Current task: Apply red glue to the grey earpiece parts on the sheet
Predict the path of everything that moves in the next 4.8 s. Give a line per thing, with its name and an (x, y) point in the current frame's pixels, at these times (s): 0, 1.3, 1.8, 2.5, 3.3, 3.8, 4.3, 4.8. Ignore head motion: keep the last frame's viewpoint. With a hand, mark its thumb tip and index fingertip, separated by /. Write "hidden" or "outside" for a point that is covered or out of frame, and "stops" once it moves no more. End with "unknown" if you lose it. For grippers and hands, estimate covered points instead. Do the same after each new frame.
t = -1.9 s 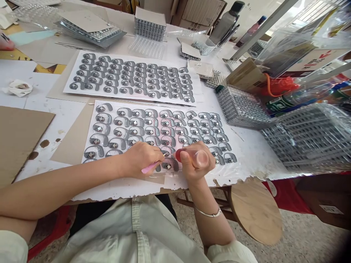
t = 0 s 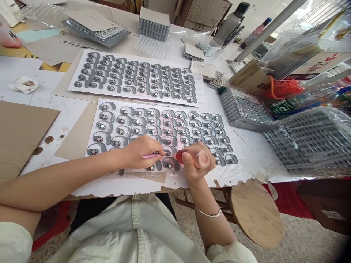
red glue squeeze bottle: (192, 158) (190, 157) (190, 157) (226, 146) (205, 130) (205, 133) (192, 135) (189, 136)
pink applicator tool: (153, 156) (153, 151) (153, 146) (150, 145) (158, 155) (160, 156) stops
left hand: (161, 156)/(164, 160) (161, 154)/(164, 156) (161, 153)/(163, 155) (162, 150)/(164, 150) (166, 150)/(167, 149) (164, 150)/(163, 151) (163, 153)/(161, 153) (162, 154)/(161, 154)
right hand: (183, 151)/(185, 154) (181, 151)/(183, 153) (181, 151)/(183, 151) (251, 140)/(227, 141) (199, 125)/(199, 125) (199, 127)/(197, 130) (181, 132)/(186, 136) (178, 132)/(184, 136)

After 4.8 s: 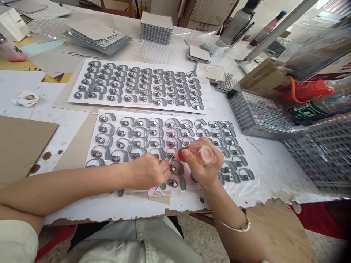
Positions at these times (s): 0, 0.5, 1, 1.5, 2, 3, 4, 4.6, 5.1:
red glue squeeze bottle: (196, 155) (196, 154) (197, 154) (198, 155) (206, 168) (201, 169) (200, 176) stops
pink applicator tool: (161, 176) (160, 175) (159, 174) (159, 174) (158, 173) (157, 174) (157, 174) (157, 171) (156, 170)
left hand: (165, 172)/(164, 171) (164, 172)/(162, 170) (164, 170)/(162, 169) (164, 169)/(164, 168) (160, 170)/(163, 169) (160, 170)/(163, 169) (159, 169)/(163, 168) (160, 165)/(163, 166) (162, 165)/(165, 166)
right hand: (183, 150)/(189, 154) (184, 148)/(189, 153) (186, 147)/(190, 153) (185, 148)/(190, 153) (199, 163)/(206, 158) (191, 162)/(196, 162) (188, 167)/(196, 164) stops

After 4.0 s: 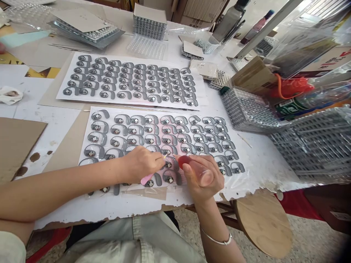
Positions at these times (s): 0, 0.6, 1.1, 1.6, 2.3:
pink applicator tool: (153, 170) (153, 168) (152, 166) (151, 161) (151, 152)
left hand: (155, 166)/(159, 165) (156, 162)/(158, 163) (157, 161)/(160, 162) (158, 160)/(162, 162) (160, 154)/(164, 157)

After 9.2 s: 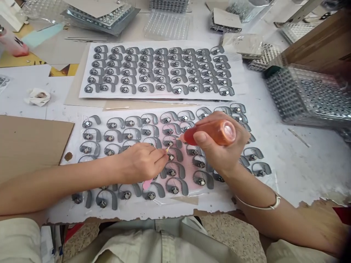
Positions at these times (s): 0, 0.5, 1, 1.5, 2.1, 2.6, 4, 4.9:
red glue squeeze bottle: (210, 133) (199, 141) (194, 141) (194, 142) (196, 141) (197, 141) (205, 144) (202, 147)
left hand: (164, 157)/(166, 157) (162, 161)/(160, 161) stops
right hand: (193, 131)/(198, 134) (183, 139)/(189, 141) (177, 139)/(184, 142) (177, 138)/(184, 142) (180, 137)/(185, 141) (180, 137)/(186, 140) (187, 140)/(193, 141) (184, 142)/(191, 142)

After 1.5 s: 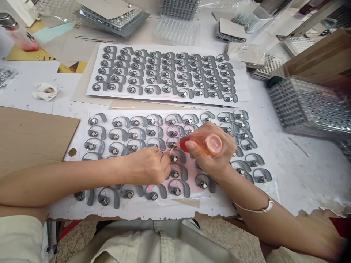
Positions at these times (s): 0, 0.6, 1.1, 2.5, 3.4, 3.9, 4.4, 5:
red glue squeeze bottle: (201, 144) (203, 143) (204, 143) (211, 147) (209, 149) (208, 150) (207, 153) (208, 153)
pink applicator tool: (160, 169) (161, 168) (160, 167) (160, 166) (159, 166) (157, 162) (155, 156) (154, 153)
left hand: (167, 162)/(165, 161) (166, 162)/(164, 162) (166, 162)/(164, 162) (165, 159)/(163, 162) (165, 160)/(164, 161) (164, 158)/(164, 158) (162, 153)/(168, 156) (161, 152)/(168, 155)
right hand: (184, 139)/(191, 143) (187, 139)/(192, 143) (187, 138)/(192, 142) (194, 142)/(199, 144) (190, 143)/(197, 144) (190, 145)/(196, 147) stops

